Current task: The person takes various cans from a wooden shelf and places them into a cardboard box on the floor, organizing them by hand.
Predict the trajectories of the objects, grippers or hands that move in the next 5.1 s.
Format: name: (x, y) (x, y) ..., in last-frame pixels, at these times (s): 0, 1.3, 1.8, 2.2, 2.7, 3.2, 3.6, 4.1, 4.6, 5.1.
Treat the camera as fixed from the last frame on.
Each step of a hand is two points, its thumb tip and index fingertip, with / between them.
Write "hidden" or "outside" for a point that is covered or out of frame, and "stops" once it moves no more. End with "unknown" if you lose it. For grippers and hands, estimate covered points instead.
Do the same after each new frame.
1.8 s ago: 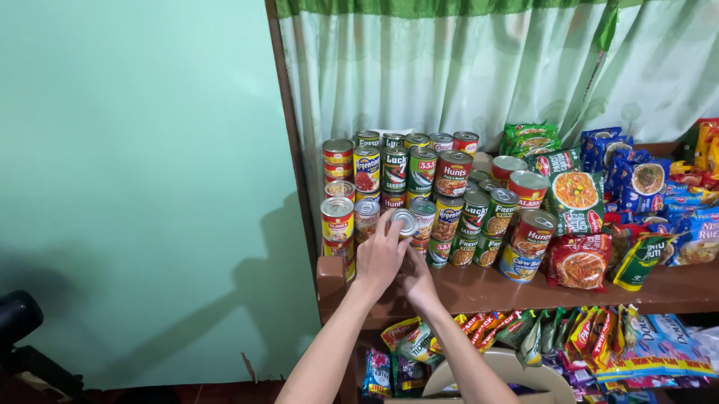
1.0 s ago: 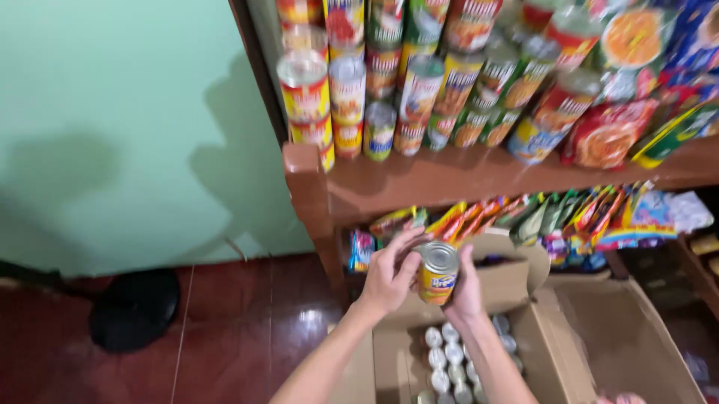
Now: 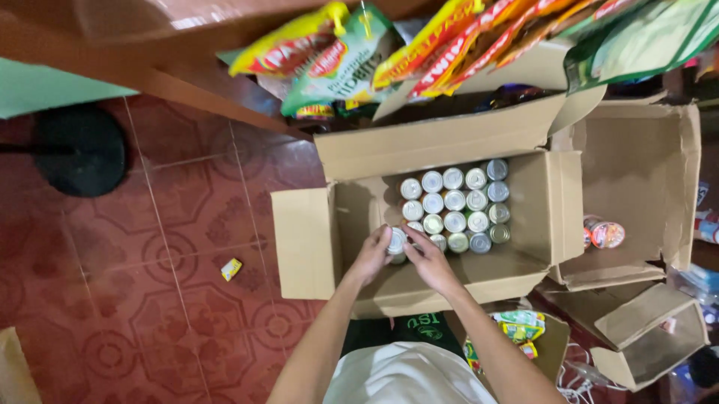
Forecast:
white Century tuna can: outside outside outside outside outside outside outside outside (420, 66) (426, 248)
left hand: (388, 230)/(388, 225) (389, 226)/(378, 221) (392, 239)/(380, 225) (381, 248)/(362, 224) (388, 243)/(383, 211) (354, 46)/outside outside outside outside (391, 205)/(412, 187)
right hand: (404, 246)/(402, 226) (416, 269)/(411, 243) (415, 276)/(410, 249) (416, 275)/(412, 257) (409, 247)/(403, 225) (407, 93)/outside outside outside (450, 105)/outside (443, 238)/(449, 210)

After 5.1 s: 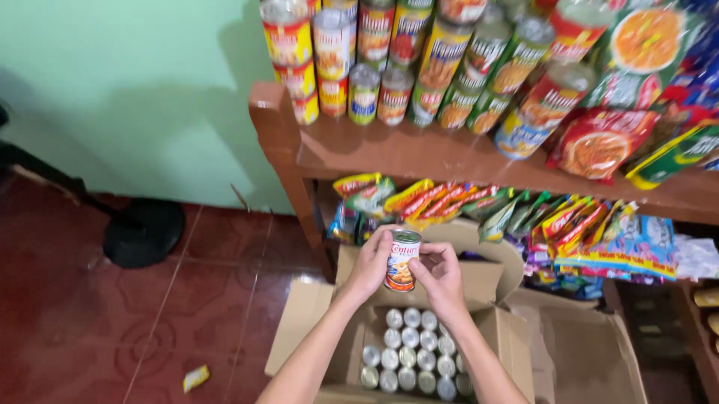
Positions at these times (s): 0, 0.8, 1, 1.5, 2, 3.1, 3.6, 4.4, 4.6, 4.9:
white Century tuna can: (402, 260) (390, 322) (386, 329) (386, 314) (381, 323) (377, 331) stops
left hand: (387, 233)/(401, 230) (385, 315)/(379, 307) (382, 322)/(377, 307) (379, 302)/(375, 295) (375, 309)/(373, 300) (379, 323)/(362, 319) (372, 325)/(363, 319) (378, 323)/(361, 310) (364, 343)/(365, 338) (352, 346)/(359, 330)
right hand: (414, 262)/(420, 248) (387, 331)/(395, 304) (385, 340)/(395, 315) (387, 333)/(396, 306) (393, 348)/(397, 321) (407, 348)/(406, 324) (411, 356)/(422, 334) (414, 358)/(415, 345) (406, 367)/(405, 356) (389, 358)/(386, 342)

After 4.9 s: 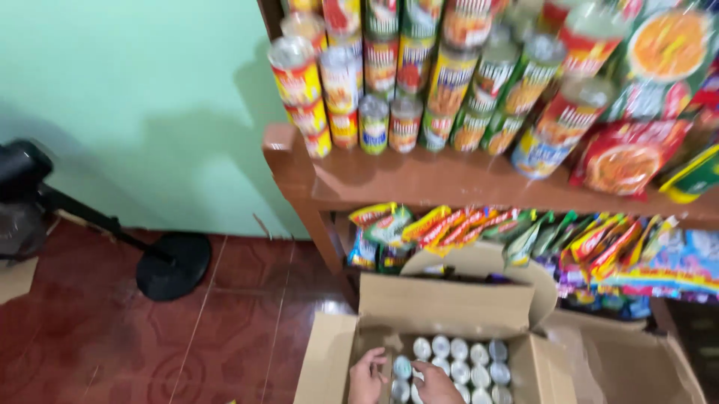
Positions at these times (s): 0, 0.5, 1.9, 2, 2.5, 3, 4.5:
red Hunt's pork and beans can: (575, 110) (575, 110) (570, 112) (563, 114) (532, 139) (498, 159) (504, 152)
green Lucky 7 sardines can: (494, 70) (494, 70) (494, 70) (494, 70) (494, 70) (494, 70) (504, 90)
wide blue Blue Bay can: (541, 151) (541, 151) (541, 151) (541, 151) (559, 140) (533, 150) (557, 141)
left hand: (376, 367)/(383, 350) (407, 317)/(425, 294) (527, 176)/(533, 128) (524, 167)/(531, 112) (561, 153)/(511, 115) (516, 167)/(477, 138) (469, 138)/(461, 101)
right hand: (416, 379)/(412, 361) (431, 315)/(429, 295) (567, 136)/(612, 92) (559, 134)/(609, 82) (553, 166)/(568, 117) (528, 165)/(560, 133) (496, 106)/(515, 86)

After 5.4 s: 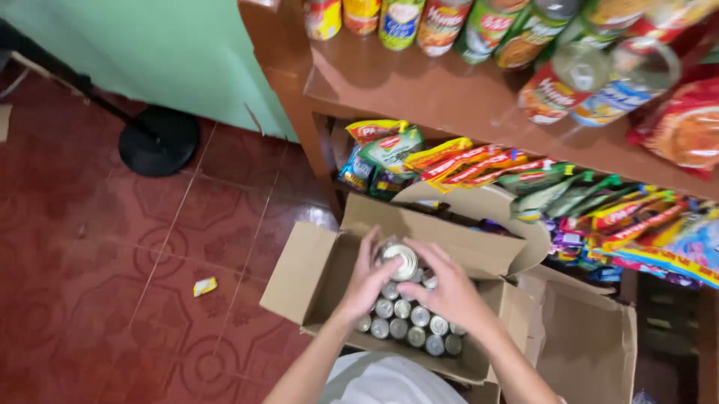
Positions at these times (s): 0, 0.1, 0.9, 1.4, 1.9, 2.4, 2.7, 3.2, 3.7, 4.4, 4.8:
green Lucky 7 sardines can: (399, 263) (392, 274) (379, 252) (385, 259) (381, 265) stops
green Fresca tuna can: (612, 11) (612, 11) (612, 11) (612, 11) (612, 11) (612, 11) (612, 11) (612, 11) (612, 11) (612, 11) (587, 24)
left hand: (398, 257)/(380, 225) (393, 275)/(382, 251) (380, 249)/(374, 249) (385, 257)/(372, 250) (362, 246)/(360, 250) (364, 256)/(367, 256) (365, 271)/(362, 272) (362, 269)/(359, 263) (381, 223)/(385, 213) (536, 101)/(545, 65) (553, 61)/outside
right hand: (400, 283)/(407, 237) (388, 296)/(395, 255) (395, 276)/(398, 260) (395, 276)/(402, 254) (396, 278)/(405, 251) (393, 285)/(407, 262) (396, 286)/(407, 263) (393, 286)/(397, 266) (412, 218)/(412, 203) (571, 107)/(614, 67) (561, 101)/(603, 40)

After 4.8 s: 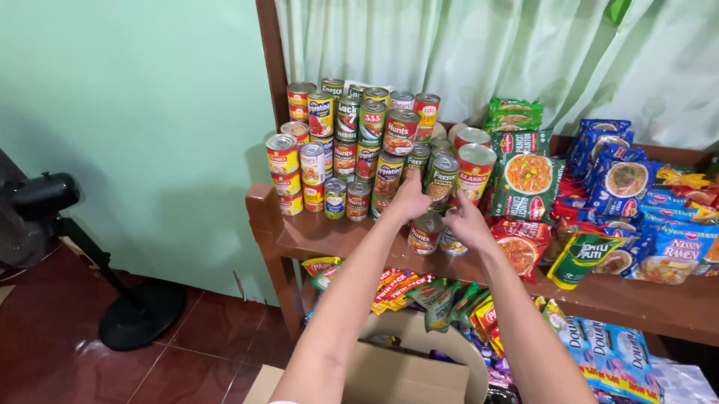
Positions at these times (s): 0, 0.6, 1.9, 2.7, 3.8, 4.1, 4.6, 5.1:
green Fresca tuna can: (440, 180) (433, 174) outside outside outside stops
left hand: (429, 198)/(414, 167) (440, 202)/(417, 172) outside outside outside outside (320, 325)/(332, 301) (320, 248)/(311, 226)
right hand: (443, 220)/(458, 188) (434, 221)/(442, 189) outside outside outside outside (339, 321)/(336, 310) (326, 272)/(323, 259)

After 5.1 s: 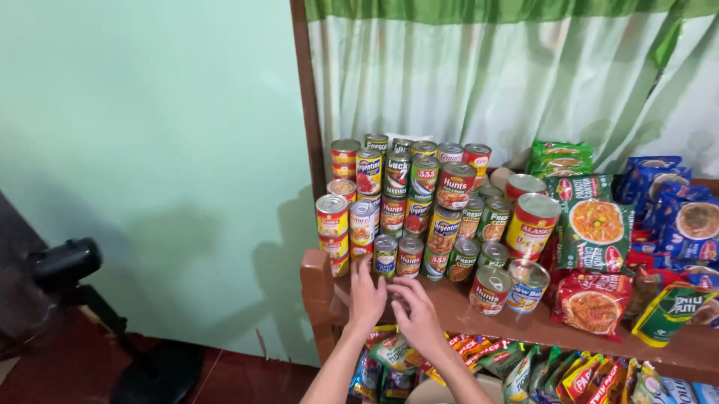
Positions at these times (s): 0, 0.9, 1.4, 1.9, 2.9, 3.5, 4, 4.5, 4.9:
small green and blue can: (384, 256) (386, 276) (379, 332) outside outside outside outside outside outside
left hand: (383, 277)/(371, 254) (387, 293)/(379, 259) (385, 359)/(378, 320) outside outside outside outside outside outside
right hand: (396, 303)/(390, 289) (397, 297)/(398, 286) (393, 364)/(407, 320) outside outside outside outside outside outside

